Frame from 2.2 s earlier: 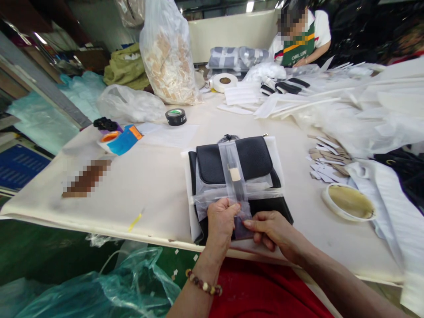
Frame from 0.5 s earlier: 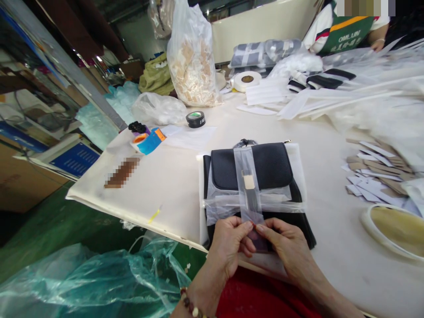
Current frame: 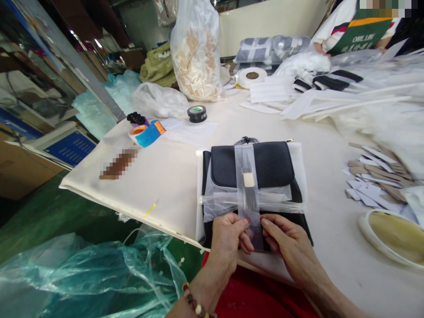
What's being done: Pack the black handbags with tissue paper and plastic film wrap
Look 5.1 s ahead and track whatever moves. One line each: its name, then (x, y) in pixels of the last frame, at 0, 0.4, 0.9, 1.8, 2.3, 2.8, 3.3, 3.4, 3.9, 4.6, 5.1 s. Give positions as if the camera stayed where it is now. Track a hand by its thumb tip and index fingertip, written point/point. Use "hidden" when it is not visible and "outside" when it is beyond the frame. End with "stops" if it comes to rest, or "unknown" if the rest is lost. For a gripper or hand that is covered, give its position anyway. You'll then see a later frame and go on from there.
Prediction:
left hand: (252, 215)/(248, 228) (252, 216)/(248, 229) (252, 217)/(247, 229) (251, 220)/(248, 229) (250, 219)/(246, 229) (251, 219)/(247, 232) (249, 218)/(248, 229) (249, 220)/(248, 231) (249, 220)/(248, 231) (247, 220)/(243, 221) (247, 232)/(244, 228)
right hand: (261, 218)/(259, 223) (259, 217)/(256, 220) (257, 213)/(252, 221) (258, 207)/(255, 220) (265, 210)/(258, 217) unknown

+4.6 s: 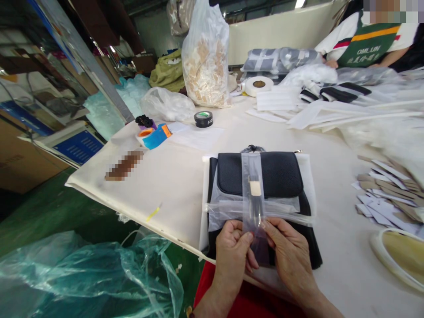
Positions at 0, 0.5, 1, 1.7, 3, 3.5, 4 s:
left hand: (253, 232)/(248, 232) (252, 245)/(249, 240) (250, 221)/(249, 232) (249, 225)/(248, 235) (250, 234)/(253, 234) (249, 220)/(251, 227) (249, 226)/(251, 233)
right hand: (263, 220)/(260, 225) (263, 221)/(261, 227) (261, 216)/(259, 222) (261, 217)/(258, 220) (254, 221)/(259, 232) stops

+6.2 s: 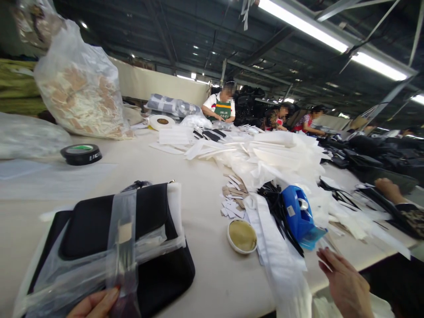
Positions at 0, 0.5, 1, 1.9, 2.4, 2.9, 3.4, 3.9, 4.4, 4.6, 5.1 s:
translucent wrapping strip: hidden (128, 250) (124, 252) (125, 252) (124, 252) (125, 252) (110, 261) (106, 259) (119, 252) stops
small piece of clear tape: (323, 247) (316, 256) (270, 263) (88, 290) (65, 285) (90, 256) (93, 293) (81, 304) (100, 313) (103, 310) hidden
right hand: (326, 249)/(324, 251) (312, 257)/(313, 259) unknown

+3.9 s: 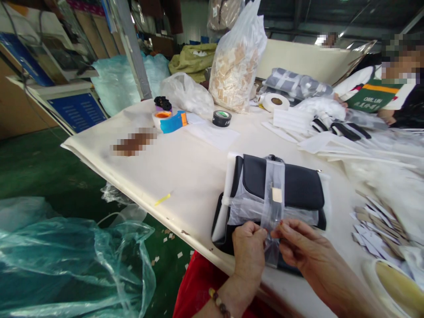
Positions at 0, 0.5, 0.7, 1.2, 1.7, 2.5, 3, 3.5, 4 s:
small piece of clear tape: (274, 230) (270, 242) (269, 241) hidden hidden hidden hidden hidden hidden
right hand: (281, 225)/(279, 232) (272, 240)/(268, 248) (270, 241)/(267, 249) (272, 230)/(271, 250) (272, 229)/(271, 249) (267, 236)/(269, 256) (269, 243)/(281, 253) (267, 243)/(265, 247) (267, 244)/(270, 250)

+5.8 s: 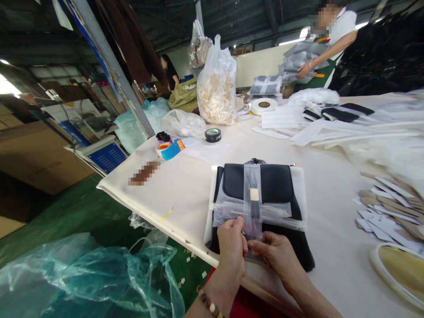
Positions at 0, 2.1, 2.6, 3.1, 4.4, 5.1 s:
black handbag wrapped in tissue: (259, 211) (228, 211) (255, 227) (263, 232) (259, 238) (256, 237)
translucent wrapping strip: (253, 207) hidden hidden hidden (257, 246) (257, 238)
right hand: (251, 241)/(256, 250) (226, 234)/(241, 193) (238, 255)/(232, 223) (247, 244)/(231, 232) (286, 200)/(275, 201) (274, 221)/(264, 210)

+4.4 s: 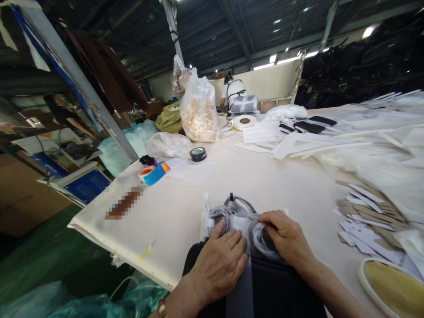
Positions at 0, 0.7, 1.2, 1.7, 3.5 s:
black handbag wrapped in tissue: (246, 268) (243, 264) (251, 270) (248, 261) (287, 271)
translucent wrapping strip: (240, 283) (240, 273) (243, 285) (241, 272) (277, 265)
left hand: (246, 254)/(250, 242) (229, 236)/(235, 218) (247, 242)/(252, 221) (293, 215)/(293, 202) (346, 313)/outside
right hand: (266, 222)/(256, 224) (255, 249)/(245, 236) (323, 261)/(315, 247) (297, 246)/(294, 246) unknown

